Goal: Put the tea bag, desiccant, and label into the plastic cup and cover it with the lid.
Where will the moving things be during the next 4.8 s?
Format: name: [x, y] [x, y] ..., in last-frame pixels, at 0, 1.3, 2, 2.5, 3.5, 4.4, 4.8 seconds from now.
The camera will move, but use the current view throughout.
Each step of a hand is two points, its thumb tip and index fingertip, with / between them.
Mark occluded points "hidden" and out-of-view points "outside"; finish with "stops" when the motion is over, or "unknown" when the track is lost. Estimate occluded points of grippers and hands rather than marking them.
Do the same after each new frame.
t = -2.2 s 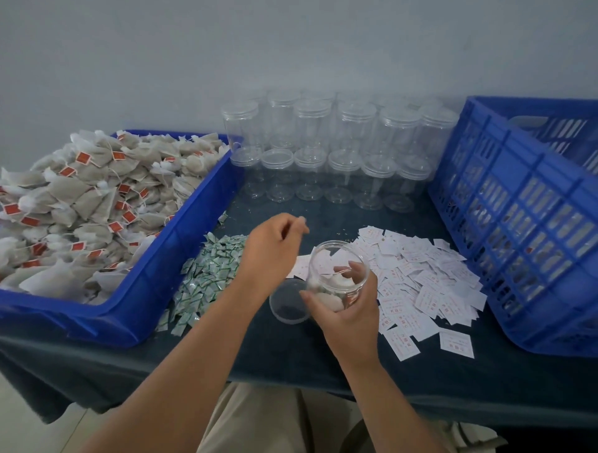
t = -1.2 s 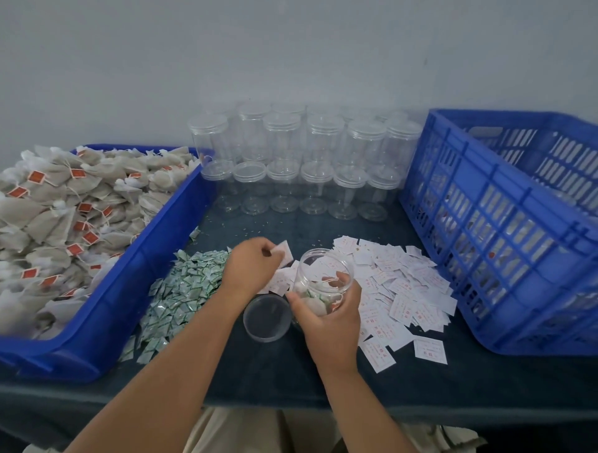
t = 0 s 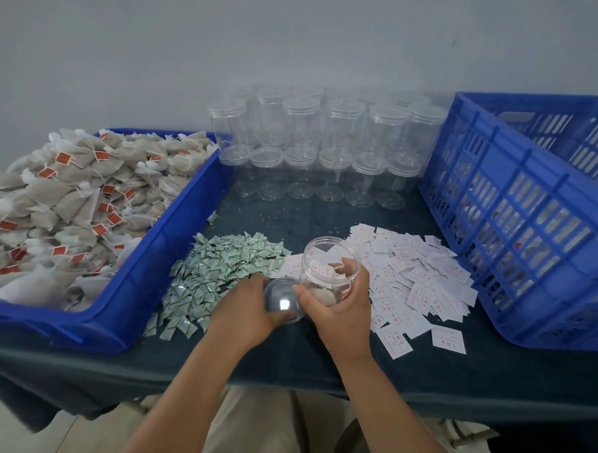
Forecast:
clear plastic cup: [328, 273] hidden [319, 287] [309, 295] outside [550, 155] [563, 134]
clear round lid: [283, 299] hidden [316, 272] [310, 269] outside [554, 153] [555, 143]
left hand: [295, 313]/[269, 285] [354, 284]/[326, 258] [358, 285]/[325, 247] [330, 284]/[324, 240] outside/[583, 156] outside/[587, 209] outside/[583, 210]
right hand: [296, 287]/[339, 259] [298, 300]/[306, 275] [287, 298]/[303, 271] [284, 309]/[307, 268] outside [551, 148]/[578, 150] [556, 78]/[562, 90]

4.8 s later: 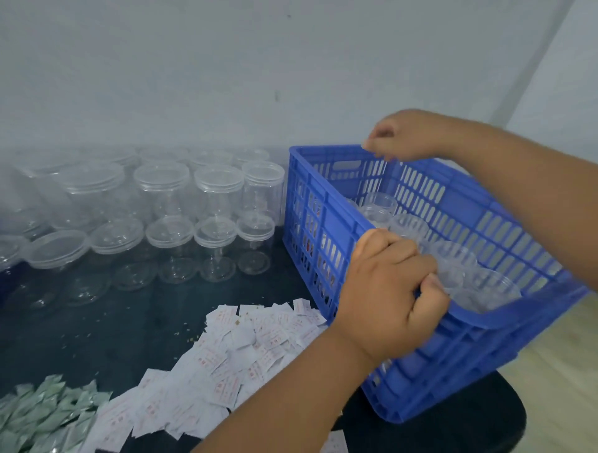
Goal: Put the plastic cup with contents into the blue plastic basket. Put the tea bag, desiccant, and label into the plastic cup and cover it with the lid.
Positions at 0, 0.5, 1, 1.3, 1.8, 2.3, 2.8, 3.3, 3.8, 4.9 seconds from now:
left hand: [421, 269]/[413, 292] [314, 358]/[326, 374] outside outside outside outside outside outside outside outside
right hand: [364, 142]/[372, 151] [255, 368]/[252, 335] outside outside outside outside outside outside/[145, 448] outside outside

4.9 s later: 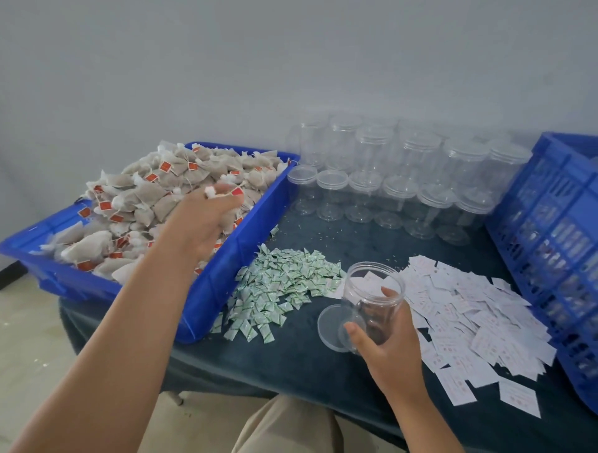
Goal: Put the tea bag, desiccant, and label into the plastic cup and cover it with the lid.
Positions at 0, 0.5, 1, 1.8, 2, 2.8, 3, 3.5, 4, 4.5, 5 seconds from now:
clear plastic cup: [370, 304] [372, 318] [374, 306] [370, 304] [368, 304] [378, 304] [372, 304] stops
tea bag with red tag: [216, 192] [374, 310] [373, 328] [371, 325] [370, 326] [375, 326] [373, 326] [371, 331] hidden hidden hidden
tea bag with red tag: hidden hidden hidden [207, 202] [212, 186] [306, 247] [333, 222] [366, 315] [365, 315] hidden hidden
tea bag with red tag: hidden hidden hidden [204, 247] [207, 237] [321, 284] [321, 284] [321, 284] [330, 236] [368, 314] [368, 318]
tea bag with red tag: hidden hidden hidden hidden hidden [317, 313] [317, 313] [317, 313] [317, 313] [324, 313] [353, 254]
left hand: [245, 197]/[236, 190] [401, 284]/[397, 280] [314, 256]/[314, 262] [212, 205]/[197, 218] [222, 187]/[206, 203] [317, 248]/[304, 251] [343, 230]/[330, 213] [337, 255]/[338, 246] [337, 238]/[325, 232] [331, 307]/[329, 300] [338, 240]/[336, 237]
right hand: [343, 327]/[372, 294] [338, 328]/[369, 292] [345, 330]/[376, 300] [345, 327]/[371, 298] [342, 328]/[368, 302] [351, 318]/[378, 296] [345, 322]/[373, 299] stops

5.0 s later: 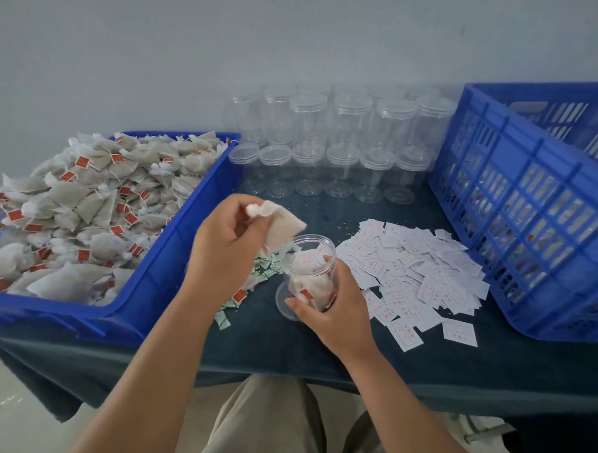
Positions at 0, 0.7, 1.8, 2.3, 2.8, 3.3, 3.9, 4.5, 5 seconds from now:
clear plastic cup: [310, 273] [311, 272] [335, 261] [348, 259] [319, 265] [314, 268] [341, 261] stops
tea bag with red tag: [278, 225] [310, 265] hidden hidden hidden hidden hidden hidden hidden
tea bag with red tag: [243, 289] [242, 264] [334, 257] [347, 258] [318, 263] [313, 266] [339, 261] stops
green desiccant packet: hidden hidden hidden hidden [265, 223] [299, 229] [332, 253] hidden hidden
left hand: [267, 213]/[265, 210] [249, 260]/[238, 262] [307, 297]/[288, 276] [259, 263]/[257, 262] [262, 219]/[259, 204] [296, 225]/[292, 206] [311, 250]/[314, 253] [303, 261]/[301, 268] [305, 247]/[309, 252]
right hand: [288, 298]/[318, 263] [288, 298]/[320, 265] [309, 279]/[343, 253] [324, 268]/[351, 259] [297, 285]/[328, 262] [292, 292]/[323, 262] [312, 276]/[350, 252] [317, 272]/[351, 255] [317, 272]/[350, 253]

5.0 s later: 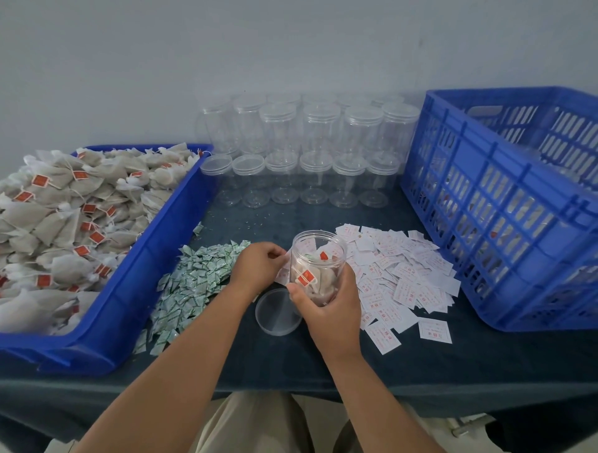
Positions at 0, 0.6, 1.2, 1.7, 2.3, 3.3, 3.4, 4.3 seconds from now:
clear plastic cup: [316, 267] [315, 268] [301, 273] [306, 273] [286, 297] [285, 320] [284, 309] [297, 301]
clear round lid: [278, 312] [278, 312] [278, 312] [279, 313] [273, 276] [279, 285] [277, 280] [290, 270]
white paper label: [285, 266] [280, 252] [302, 256] [302, 261] hidden hidden hidden hidden
left hand: [282, 257]/[286, 261] [281, 246]/[273, 256] [304, 254]/[284, 239] [286, 315]/[265, 297] [299, 293]/[298, 246] [289, 285]/[305, 280] [288, 289]/[307, 268] [318, 264]/[297, 245]
right hand: [292, 282]/[325, 260] [290, 283]/[322, 264] [276, 296]/[310, 261] [282, 294]/[316, 261] [258, 321]/[287, 269] [265, 323]/[275, 285] [262, 321]/[278, 280] [268, 318]/[286, 277]

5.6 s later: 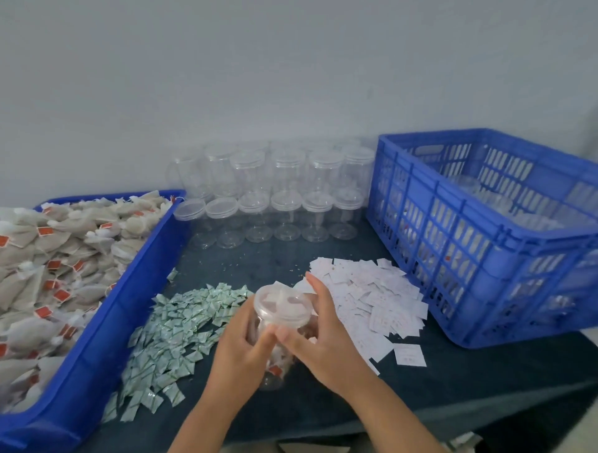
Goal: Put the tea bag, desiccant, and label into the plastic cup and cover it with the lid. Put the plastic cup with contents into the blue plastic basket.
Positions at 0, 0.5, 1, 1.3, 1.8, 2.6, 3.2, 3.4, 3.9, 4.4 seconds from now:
clear plastic cup: [278, 336] [466, 158] [487, 151] [447, 158] [435, 161] stops
clear round lid: [282, 305] [470, 125] [484, 131] [449, 141] [439, 144] stops
clear plastic cup with lid: [250, 177] [250, 177] [250, 177] [250, 177] [250, 177] [250, 177] [250, 177] [250, 177] [253, 176] [263, 284]
left hand: [278, 318]/[282, 294] [425, 123]/[428, 154] [494, 196]/[480, 214] [498, 196]/[480, 215] [498, 195]/[481, 214] [414, 207]/[409, 231] [235, 293]/[234, 301] [237, 211]/[220, 205] [263, 180]/[221, 154] [268, 305]/[246, 250]
right hand: [273, 327]/[295, 277] [437, 158]/[468, 108] [468, 153]/[494, 129] [437, 160]/[462, 134] [429, 154]/[454, 144] [427, 146]/[413, 164] [261, 336]/[263, 353] [263, 335]/[264, 353] [272, 323]/[275, 344] [251, 354]/[291, 286]

